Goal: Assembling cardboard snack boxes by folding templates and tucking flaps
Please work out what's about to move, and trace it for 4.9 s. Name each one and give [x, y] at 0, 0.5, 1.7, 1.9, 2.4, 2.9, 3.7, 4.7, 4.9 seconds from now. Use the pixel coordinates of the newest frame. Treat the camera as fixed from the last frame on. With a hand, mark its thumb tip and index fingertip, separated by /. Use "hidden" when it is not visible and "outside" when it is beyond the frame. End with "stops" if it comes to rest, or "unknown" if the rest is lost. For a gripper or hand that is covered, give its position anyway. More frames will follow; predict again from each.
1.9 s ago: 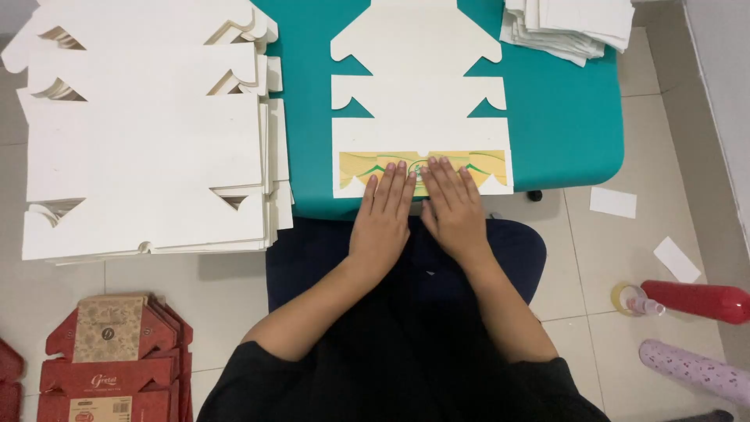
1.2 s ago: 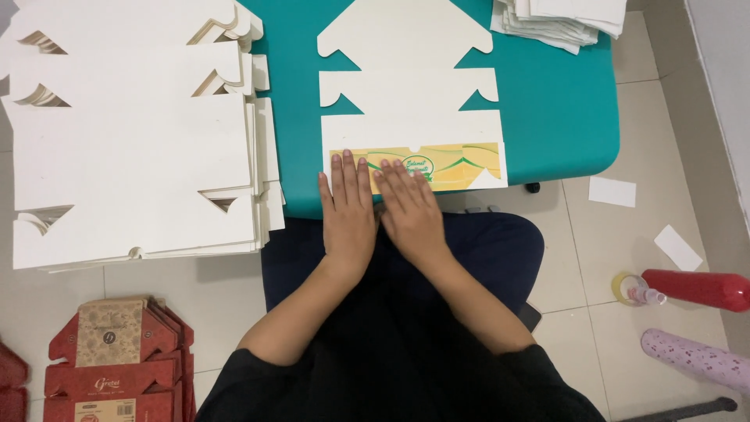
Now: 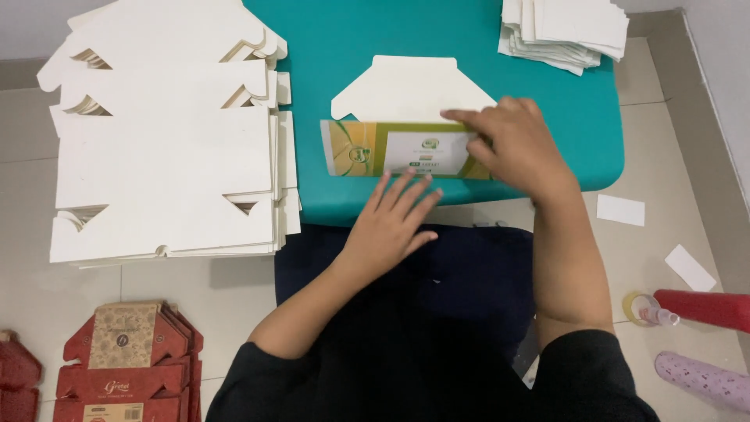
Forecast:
yellow and white cardboard snack box template: [415, 127] [419, 121] [433, 127] [447, 137] [471, 119] [440, 111] stops
left hand: [438, 235]/[441, 189] [436, 229]/[425, 164] [381, 169]/[341, 139] [395, 201]/[369, 168] [391, 163]/[363, 118] [423, 229]/[421, 181] [423, 199]/[420, 175] [445, 206]/[452, 165] [451, 211]/[465, 168]
right hand: [475, 144]/[454, 118] [444, 183]/[435, 163] [475, 180]/[518, 153] [481, 189]/[531, 166] [492, 191]/[550, 170] [436, 191]/[441, 170] [424, 180]/[425, 172] [488, 178]/[482, 174] [489, 180]/[482, 175]

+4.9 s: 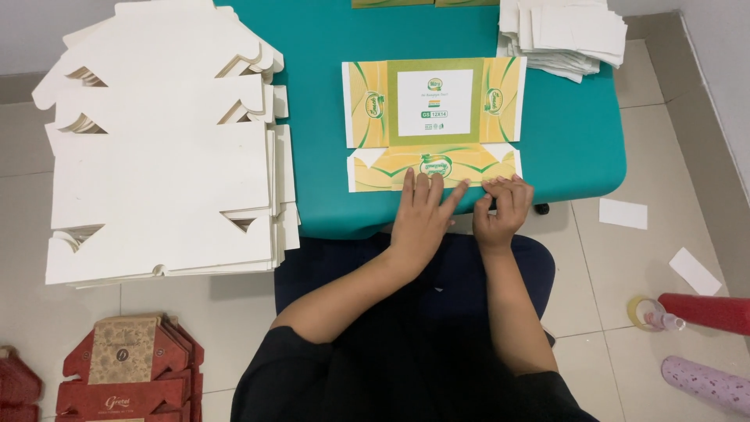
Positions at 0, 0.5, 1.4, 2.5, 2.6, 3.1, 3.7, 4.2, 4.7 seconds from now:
yellow and white cardboard snack box template: [435, 123] [433, 121] [474, 116] [439, 151] [446, 145] [448, 143] [453, 143] [451, 130] [450, 125]
left hand: [450, 221]/[462, 179] [433, 220]/[432, 183] [395, 229]/[354, 172] [345, 195]/[342, 181] [341, 199]/[330, 168] [352, 201]/[320, 169] [374, 222]/[362, 179] [382, 227]/[378, 172] [382, 222]/[386, 175]
right hand: [487, 191]/[480, 186] [486, 191]/[480, 184] [547, 152]/[549, 133] [400, 244]/[405, 195] [382, 244]/[376, 193] [372, 218]/[366, 177] [381, 219]/[368, 183] [414, 169]/[430, 147] [442, 188]/[438, 176]

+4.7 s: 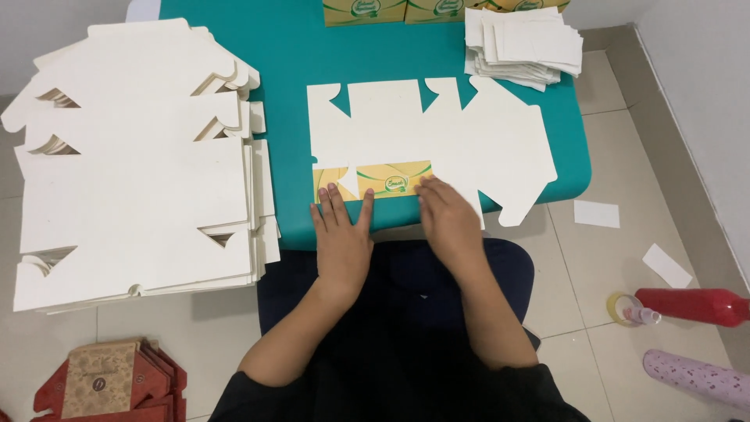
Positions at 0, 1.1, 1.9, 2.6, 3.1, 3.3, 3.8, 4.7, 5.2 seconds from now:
right hand: [422, 200]/[418, 189] [405, 207]/[416, 192] [417, 203]/[419, 197] [417, 202]/[419, 196] [417, 202]/[419, 197] [417, 201]/[419, 196] [417, 202]/[420, 197] [420, 202]/[421, 196] [443, 237]/[453, 191]

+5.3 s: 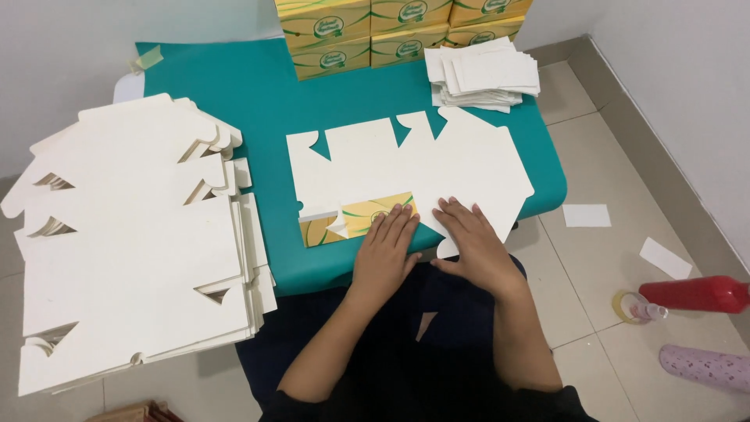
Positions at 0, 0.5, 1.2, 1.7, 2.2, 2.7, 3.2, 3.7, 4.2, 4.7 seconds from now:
left hand: [420, 255]/[418, 214] [430, 257]/[419, 212] [434, 258]/[432, 214] [429, 255]/[426, 216] [434, 257]/[424, 217] [441, 251]/[446, 206] [447, 256]/[451, 207] [446, 258]/[459, 205] stops
right hand: [435, 265]/[435, 212] [448, 250]/[438, 216] [447, 208]/[456, 194] [444, 227]/[438, 212] [451, 229]/[444, 218] [493, 209]/[510, 185] [456, 205]/[457, 200] [496, 201]/[492, 192] [502, 195]/[519, 171] [489, 172]/[490, 151]

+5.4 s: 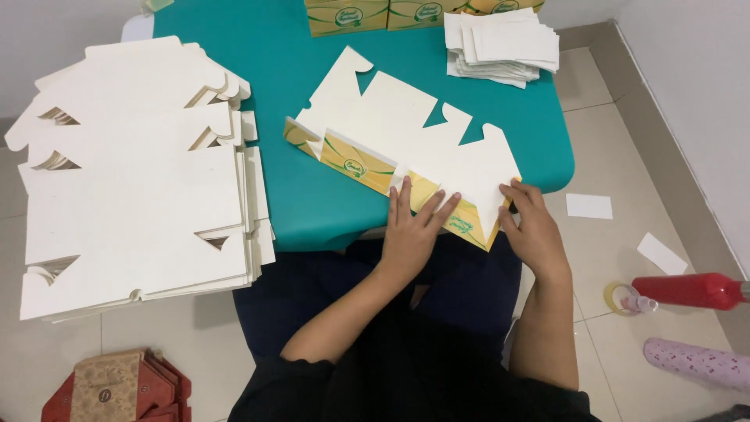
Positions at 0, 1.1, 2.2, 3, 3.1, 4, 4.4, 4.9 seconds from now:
yellow and white cardboard snack box template: [408, 147] [402, 184] [408, 168] [409, 163] stops
left hand: [443, 221]/[461, 196] [377, 210]/[358, 179] [347, 247]/[323, 209] [368, 241]/[352, 199] [373, 244]/[361, 197] [387, 237]/[380, 193] [401, 237]/[385, 191] [415, 231]/[417, 183]
right hand: [503, 212]/[502, 190] [406, 256]/[407, 221] [349, 238]/[332, 215] [368, 241]/[357, 212] [375, 248]/[363, 214] [385, 214]/[383, 198] [406, 210]/[404, 196] [442, 234]/[437, 188]

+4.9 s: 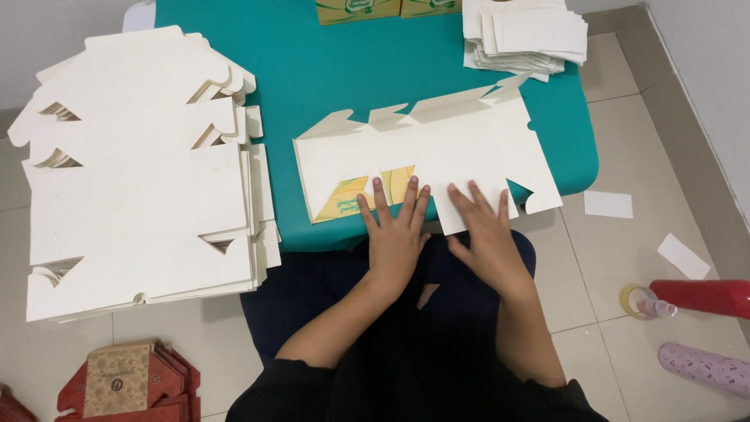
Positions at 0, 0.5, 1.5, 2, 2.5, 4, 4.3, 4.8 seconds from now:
yellow and white cardboard snack box template: [424, 159] [420, 157] [417, 164] [415, 163] [412, 163] [411, 149] [394, 103] [382, 101]
left hand: [424, 234]/[428, 185] [419, 237]/[424, 190] [418, 240]/[431, 193] [418, 240]/[432, 193] [421, 243]/[426, 193] [434, 224]/[411, 175] [418, 171]/[394, 123] [433, 138]/[437, 120]
right hand: [452, 239]/[450, 192] [454, 184]/[465, 164] [429, 215]/[445, 183] [430, 216]/[445, 185] [645, 240]/[641, 203] [514, 187]/[519, 182] [488, 146]/[490, 138] [470, 128]/[474, 127]

